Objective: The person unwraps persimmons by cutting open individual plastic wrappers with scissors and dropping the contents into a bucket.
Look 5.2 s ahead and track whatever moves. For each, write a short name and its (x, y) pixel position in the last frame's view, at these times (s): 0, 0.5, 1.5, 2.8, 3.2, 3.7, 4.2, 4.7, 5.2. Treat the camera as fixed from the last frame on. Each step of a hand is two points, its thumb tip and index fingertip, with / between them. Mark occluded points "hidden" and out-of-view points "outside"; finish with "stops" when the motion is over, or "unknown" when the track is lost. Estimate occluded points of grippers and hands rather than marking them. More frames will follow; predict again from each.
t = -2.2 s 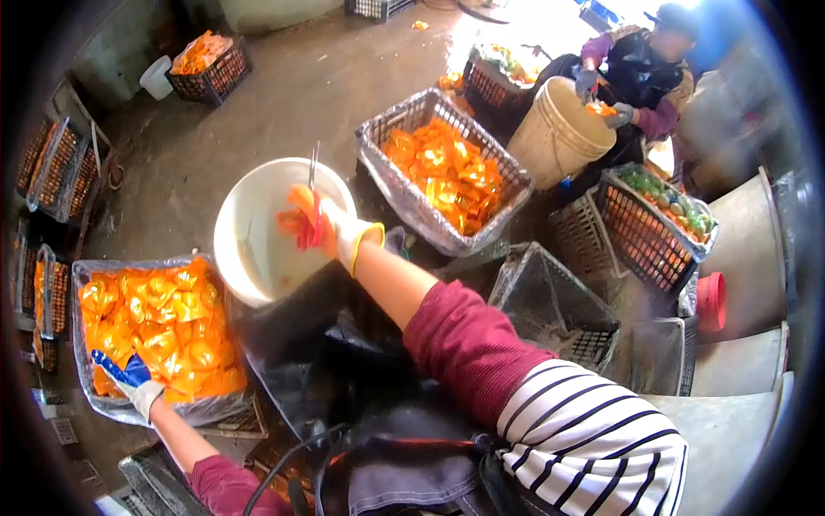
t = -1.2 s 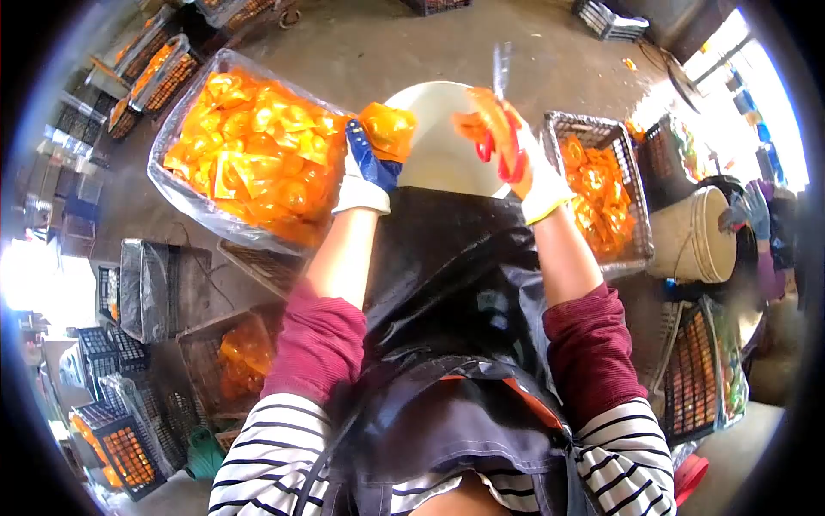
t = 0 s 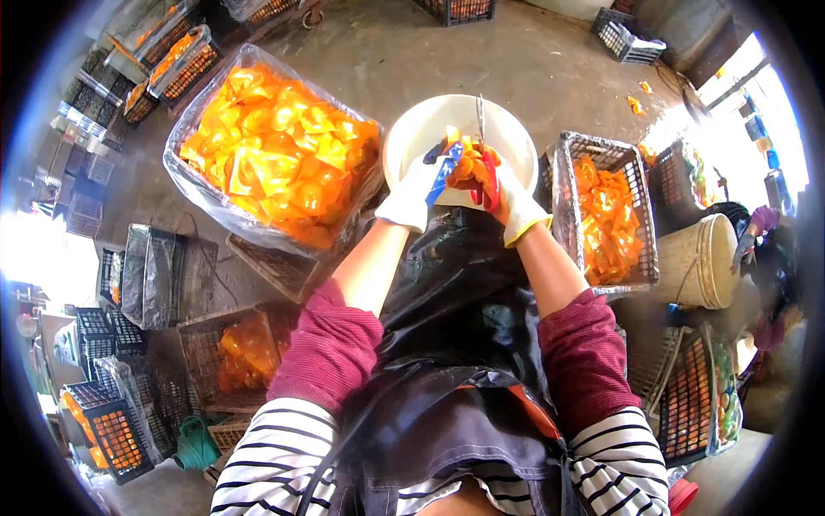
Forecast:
red-handled scissors: (486, 157) (513, 156) (490, 153) (463, 178) (463, 175) (466, 167) stops
orange plastic persimmon packet: (463, 160) (493, 156) hidden hidden hidden hidden hidden hidden hidden
orange plastic persimmon packet: hidden (375, 135) (426, 133) (419, 133) (428, 136) (436, 129) (447, 131) (448, 137) (441, 131)
left hand: (458, 140)/(461, 136) (379, 139)/(370, 125) (442, 133)/(444, 120) (399, 119)/(413, 115) (406, 126)/(414, 121) (426, 134)/(427, 129) (438, 139)/(432, 140) (429, 140)/(427, 137) (439, 129)/(433, 118)
right hand: (468, 151)/(456, 147) (496, 141)/(486, 145) (481, 141)/(466, 145) (446, 174)/(441, 170) (444, 163)/(443, 168) (453, 161)/(453, 169) (449, 157)/(449, 159) (459, 162)/(457, 167) (451, 161)/(448, 167)

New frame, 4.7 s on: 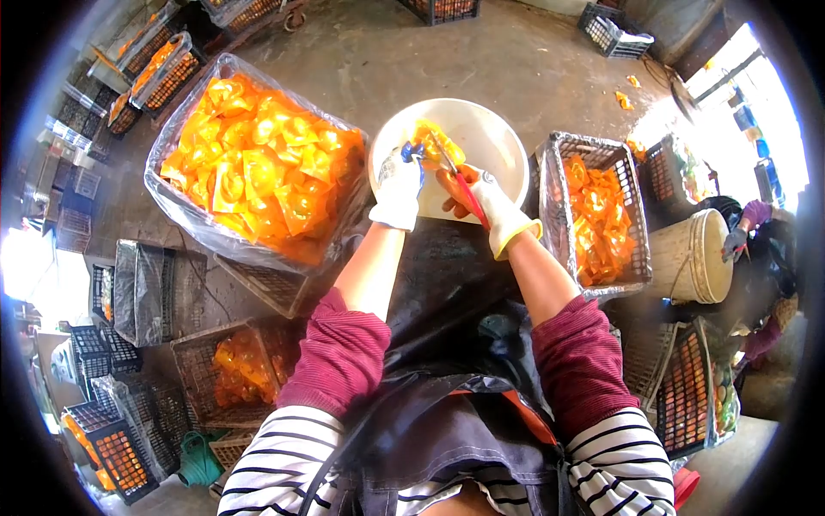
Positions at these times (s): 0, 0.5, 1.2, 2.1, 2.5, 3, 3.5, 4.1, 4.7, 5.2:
red-handled scissors: (460, 179) (459, 177) (458, 176) (507, 173) (501, 163) (461, 191) (456, 182) (457, 181) (455, 186) (461, 183)
orange plastic persimmon packet: hidden hidden hidden hidden (240, 162) (395, 151) (413, 138) (425, 144) (428, 151) (432, 134)
left hand: (415, 149)/(414, 145) (426, 139)/(419, 127) (430, 150)/(413, 131) (282, 174)/(263, 145) (229, 154)/(233, 140) (381, 137)/(394, 133) (405, 133)/(408, 127) (422, 154)/(420, 142) (407, 162)/(406, 151) (417, 150)/(419, 140)
right hand: (448, 173)/(445, 178) (440, 173)/(436, 178) (457, 173)/(449, 169) (515, 144)/(492, 146) (497, 144)/(479, 147) (451, 189)/(441, 181) (443, 179)/(444, 186) (442, 185)/(445, 184) (444, 183)/(444, 182) (448, 169)/(445, 169)

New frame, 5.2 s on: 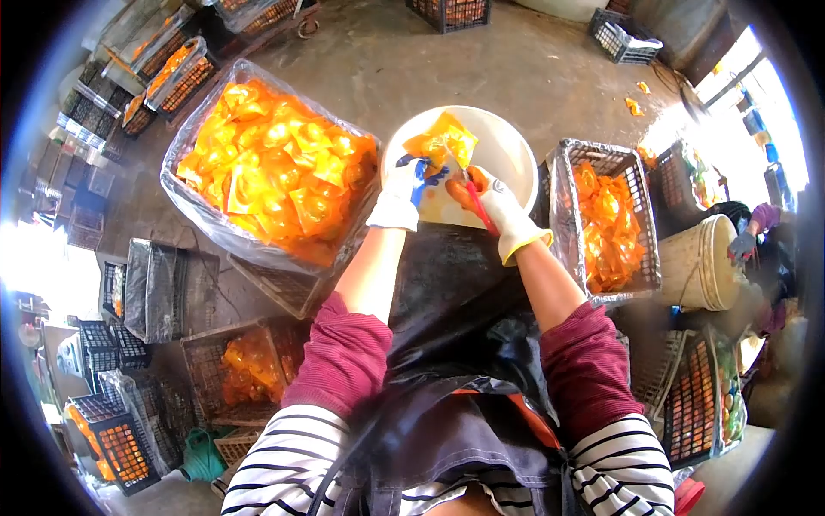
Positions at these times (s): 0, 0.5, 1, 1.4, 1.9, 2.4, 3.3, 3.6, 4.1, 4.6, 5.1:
red-handled scissors: (470, 188) (468, 191) (464, 193) (468, 192) (469, 185) (525, 178) (488, 195) (477, 194) (466, 197) stops
orange plastic persimmon packet: (442, 141) (436, 145) (431, 153) (439, 153) (439, 140) hidden hidden hidden hidden hidden hidden
orange plastic persimmon packet: hidden hidden hidden hidden hidden hidden (382, 146) (413, 151) (419, 159) (437, 150) (442, 158)
left hand: (428, 156)/(430, 146) (425, 148)/(431, 139) (426, 143)/(424, 142) (442, 158)/(429, 142) (438, 148)/(431, 135) (342, 218)/(321, 184) (374, 137)/(382, 133) (397, 133)/(413, 130) (408, 135)/(416, 129) (437, 158)/(426, 143) (434, 158)/(431, 149)
right hand: (457, 175)/(455, 174) (449, 184)/(450, 189) (451, 185)/(452, 192) (469, 182)/(462, 183) (469, 174)/(459, 171) (547, 155)/(522, 149) (469, 173)/(464, 171) (465, 194)/(459, 183) (451, 196)/(453, 202) (458, 188)/(459, 192) (452, 193)/(455, 186)

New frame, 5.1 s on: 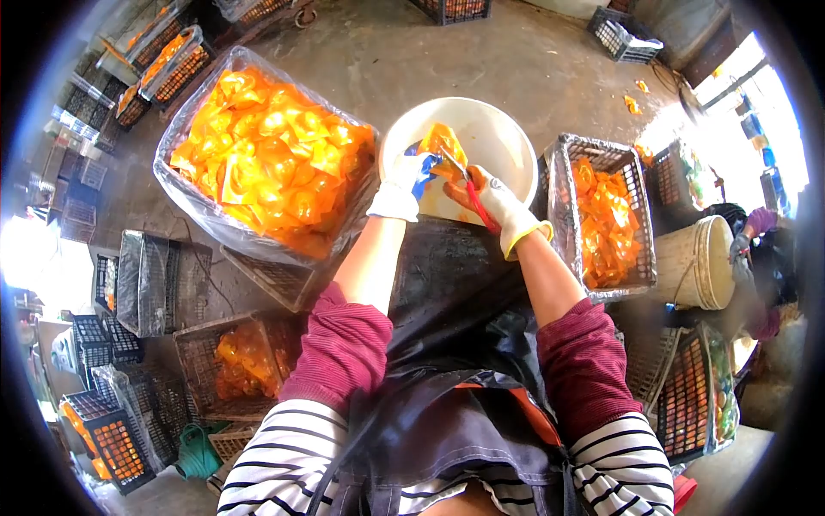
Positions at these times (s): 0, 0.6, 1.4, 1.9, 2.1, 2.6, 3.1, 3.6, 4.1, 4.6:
red-handled scissors: (469, 184) (470, 182) (472, 177) (473, 181) (470, 180) (540, 178) (526, 175) (481, 177) (490, 172) (492, 172)
orange plastic persimmon packet: (442, 150) (445, 140) (448, 139) (449, 136) (446, 137) (601, 190) hidden hidden hidden hidden
orange plastic persimmon packet: hidden hidden hidden hidden hidden hidden (302, 195) (451, 163) (406, 145) (411, 145)
left hand: (435, 149)/(431, 140) (440, 152)/(436, 147) (436, 135)/(441, 131) (443, 141)/(441, 135) (438, 146)/(425, 131) (330, 211)/(298, 179) (293, 193)/(291, 180) (458, 158)/(463, 152) (404, 132)/(405, 135) (407, 150)/(401, 141)
right hand: (453, 185)/(455, 178) (454, 177)/(455, 179) (454, 174)/(455, 182) (462, 176)/(459, 178) (470, 174)/(460, 175) (567, 155)/(540, 150) (544, 147)/(517, 146) (459, 178)/(455, 176) (474, 162)/(470, 164) (489, 161)/(478, 156)

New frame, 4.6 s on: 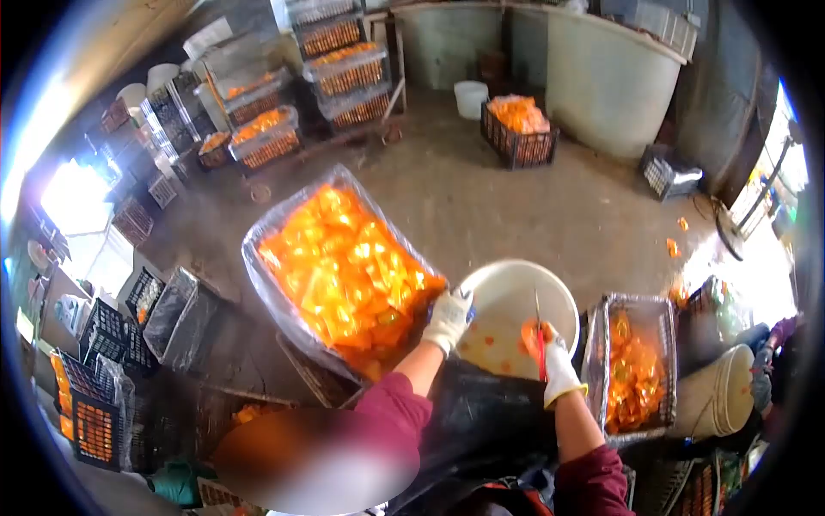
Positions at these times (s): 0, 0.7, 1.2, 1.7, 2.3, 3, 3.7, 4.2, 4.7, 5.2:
red-handled scissors: (540, 334) (530, 347) (521, 342) (525, 339) (524, 344) (523, 344) (523, 343) (565, 341) (575, 342) (568, 344)
orange plastic persimmon packet: (478, 303) (484, 304) (495, 308) (506, 301) (505, 309) (502, 309) (503, 309) (594, 283) hidden hidden
left hand: (472, 304)/(468, 295) (488, 300)/(487, 299) (481, 284)/(501, 281) (500, 311)/(500, 305) (493, 313)/(492, 316) (489, 307)/(490, 307) (507, 303)/(502, 297) (460, 296)/(457, 290) (342, 296)/(328, 268) (342, 297)/(326, 275)
right hand: (539, 324)/(530, 319) (519, 340)/(518, 335) (509, 343)/(508, 338) (516, 332)/(513, 331) (513, 340)/(511, 341) (515, 344)/(512, 346) (511, 342)/(508, 344) (572, 318)/(563, 310) (596, 321)/(575, 313) (581, 323)/(565, 318)

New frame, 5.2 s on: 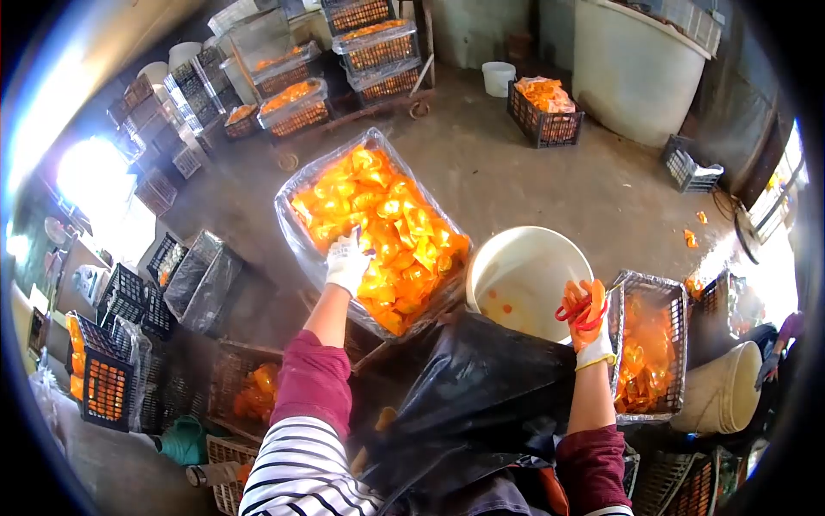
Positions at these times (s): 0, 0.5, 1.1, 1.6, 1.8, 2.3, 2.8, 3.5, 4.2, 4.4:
red-handled scissors: (584, 307) (581, 306) (583, 303) (562, 298) (554, 309) (541, 308) (547, 301) (542, 302) (555, 294) (551, 295)
orange plastic persimmon packet: hidden (374, 244) (467, 226) (473, 246) (510, 266) (517, 269) (527, 257) (531, 268) stops
left hand: (369, 249)/(355, 228) (385, 249)/(371, 229) (475, 241)/(463, 217) (473, 243)/(481, 240) (500, 247)/(507, 241) (516, 250)/(518, 248) (523, 270)/(522, 264) (518, 286)/(518, 281) (523, 259)/(528, 256) (537, 262)/(533, 262)
right hand: (598, 286)/(582, 282) (595, 283)/(579, 280) (584, 283)/(572, 285) (557, 286)/(549, 283) (548, 293)/(541, 290) (529, 307)/(527, 303) (541, 292)/(537, 293) (531, 300)/(532, 297) (542, 291)/(538, 295) (541, 292)/(536, 295)

